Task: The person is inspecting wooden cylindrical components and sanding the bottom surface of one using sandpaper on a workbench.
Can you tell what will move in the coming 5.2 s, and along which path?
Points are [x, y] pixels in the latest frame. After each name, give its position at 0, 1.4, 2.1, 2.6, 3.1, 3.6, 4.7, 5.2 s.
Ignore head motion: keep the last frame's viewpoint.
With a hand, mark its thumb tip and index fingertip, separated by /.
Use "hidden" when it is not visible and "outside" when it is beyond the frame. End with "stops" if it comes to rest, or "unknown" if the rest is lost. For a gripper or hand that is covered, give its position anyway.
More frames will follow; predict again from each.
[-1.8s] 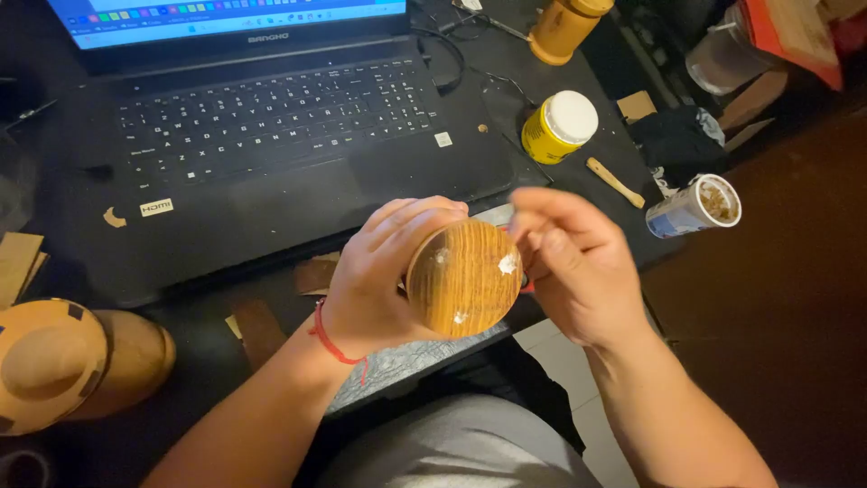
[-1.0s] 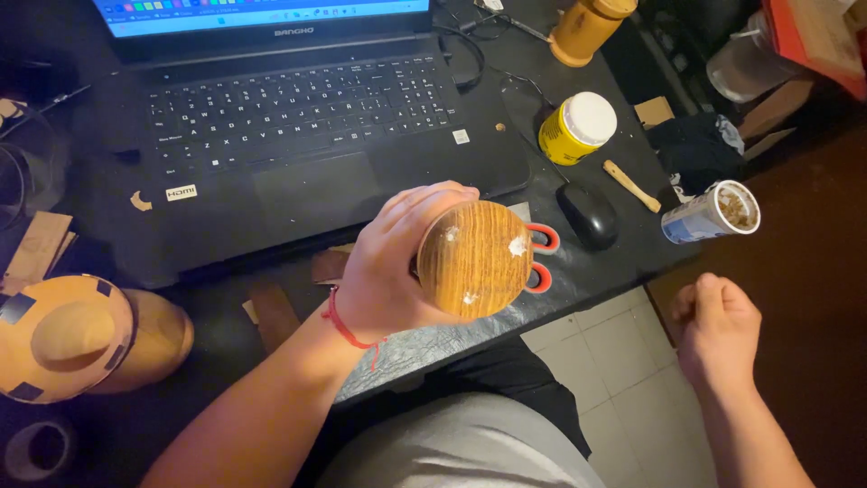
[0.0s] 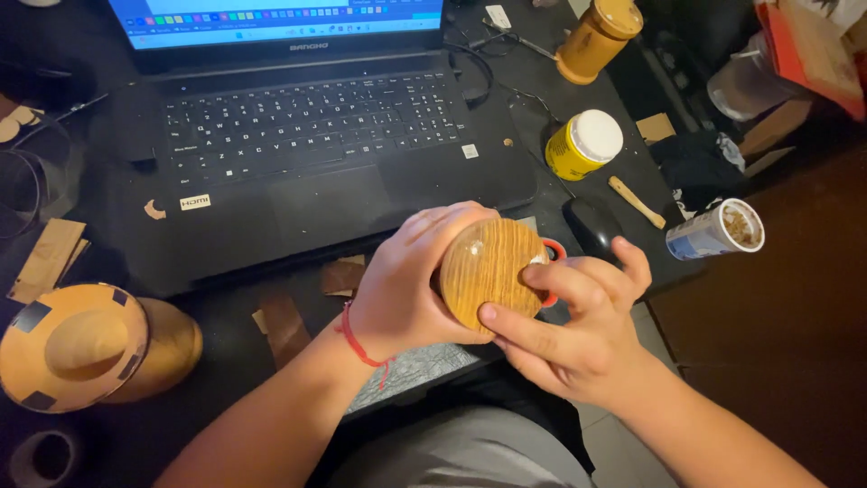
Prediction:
left hand: [508, 327]/[490, 221] [500, 310]/[483, 213] [510, 314]/[485, 219] [502, 327]/[486, 217] [505, 329]/[492, 221] [504, 320]/[488, 220] [509, 329]/[493, 225] [510, 325]/[493, 226]
right hand: [508, 328]/[483, 314] [529, 362]/[542, 244] [529, 331]/[530, 260] [553, 341]/[542, 285] [605, 286]/[542, 268] [549, 334]/[533, 271] [564, 345]/[550, 277] [624, 309]/[547, 259]

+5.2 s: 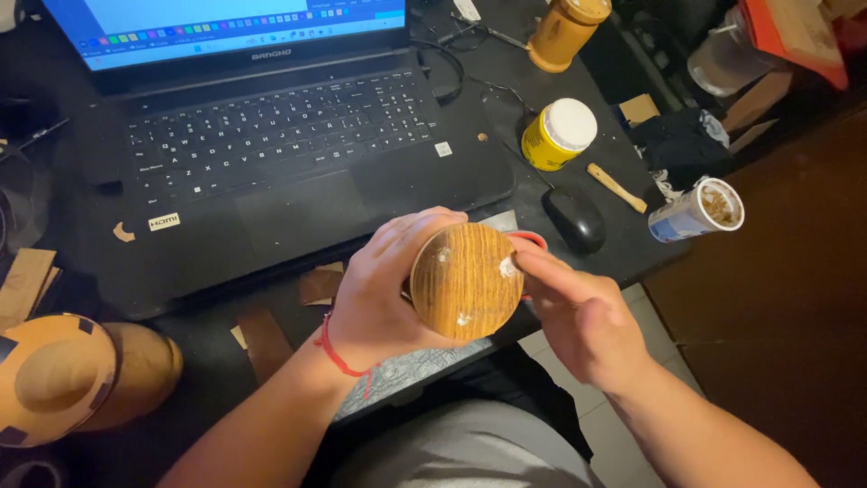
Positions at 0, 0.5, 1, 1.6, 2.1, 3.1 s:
wooden cup with striped grain base: [465, 281] [464, 279] [457, 265] [443, 248] [404, 215] [343, 359]
left hand: [485, 325]/[459, 228] [481, 326]/[461, 228] [472, 303]/[447, 214] [463, 289]/[423, 200] [443, 264]/[382, 164] [392, 403]/[316, 321]
right hand: [591, 304]/[517, 257] [525, 326]/[511, 274] [515, 349]/[502, 275] [497, 351]/[494, 271] [550, 284]/[559, 296] [567, 327]/[570, 336]

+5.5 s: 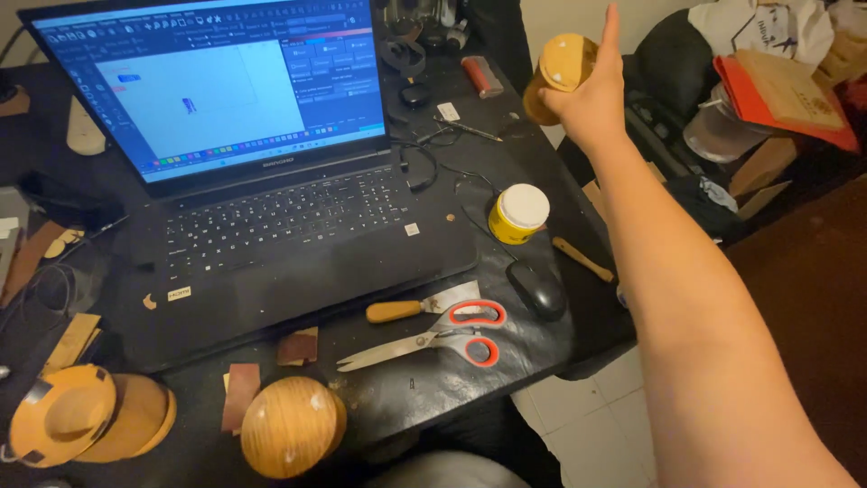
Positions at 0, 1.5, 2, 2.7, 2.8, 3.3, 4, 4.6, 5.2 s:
wooden cup with pale yellow base: [559, 79] outside outside outside outside outside outside outside outside
right hand: [538, 93]/[608, 12] outside outside outside outside outside outside outside outside

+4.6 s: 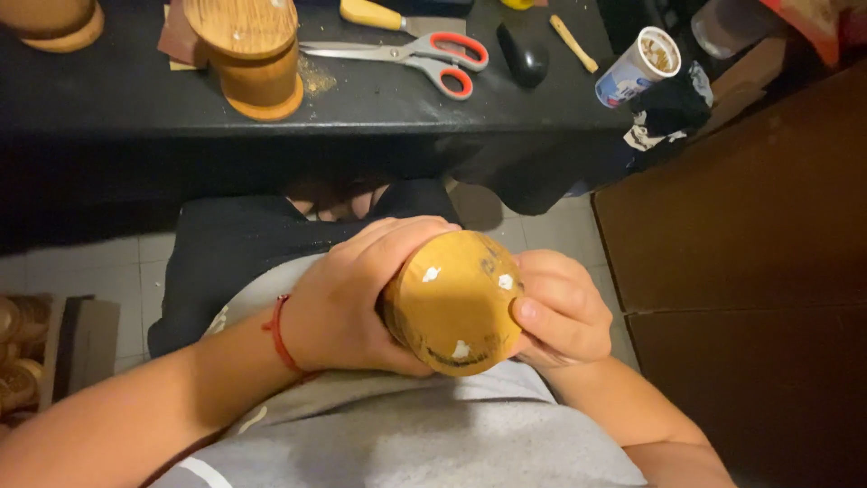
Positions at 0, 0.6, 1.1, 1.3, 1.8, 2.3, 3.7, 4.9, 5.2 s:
wooden cup with pale yellow base: [455, 302] [462, 311] [466, 304] [469, 305] [471, 311] [478, 320] [451, 277] [458, 281] [461, 287]
left hand: [452, 367]/[454, 235] [452, 357]/[464, 242] [465, 365]/[470, 239] [462, 366]/[467, 239] [462, 368]/[469, 245] [475, 374]/[488, 258] [455, 347]/[450, 224] [457, 352]/[451, 223] [448, 353]/[457, 232]
right hand: [502, 341]/[515, 307] [499, 331]/[509, 290] [526, 387]/[524, 306] [519, 420]/[487, 268] [504, 423]/[471, 281] [509, 424]/[490, 310] [469, 342]/[465, 314] [475, 343]/[500, 331] [464, 347]/[483, 321]

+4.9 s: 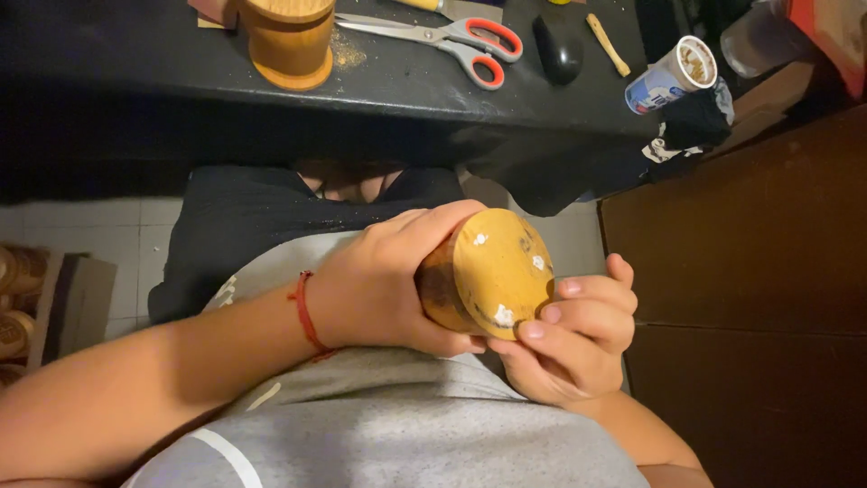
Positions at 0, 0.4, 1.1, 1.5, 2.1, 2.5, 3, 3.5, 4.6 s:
right hand: [497, 339]/[526, 329] [486, 342]/[510, 318] [501, 357]/[507, 308] [522, 392]/[514, 309] [530, 392]/[532, 298] [507, 390]/[501, 297] [554, 393]/[528, 298] [560, 393]/[502, 309] [538, 422]/[518, 350]

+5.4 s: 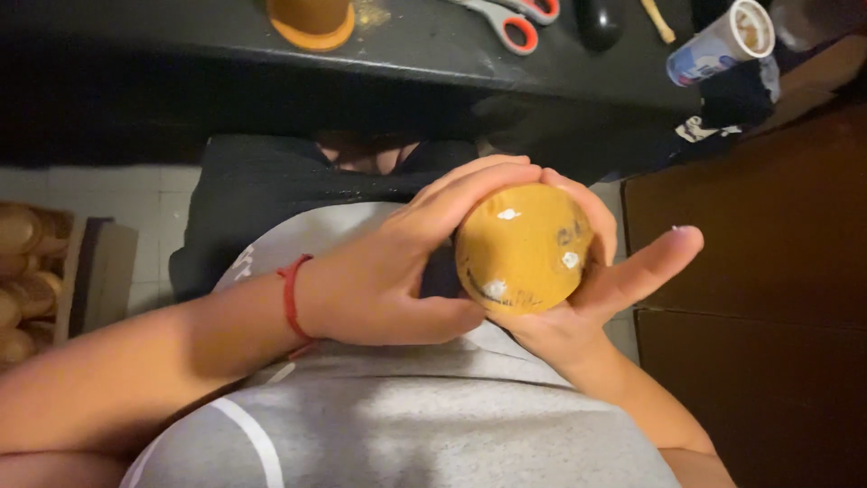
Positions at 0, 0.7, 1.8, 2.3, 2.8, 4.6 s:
wooden cup with pale yellow base: [522, 248] [510, 248] [510, 241] [521, 228] [522, 226] outside
left hand: [482, 305]/[532, 175] [472, 283]/[522, 181] [475, 237]/[504, 151] [416, 167]/[414, 210] [414, 195]/[402, 234] unknown
right hand: [466, 285]/[688, 247] [459, 284]/[646, 254] [445, 275]/[647, 244] [471, 289]/[667, 188] [519, 279]/[658, 141] outside/[503, 16]

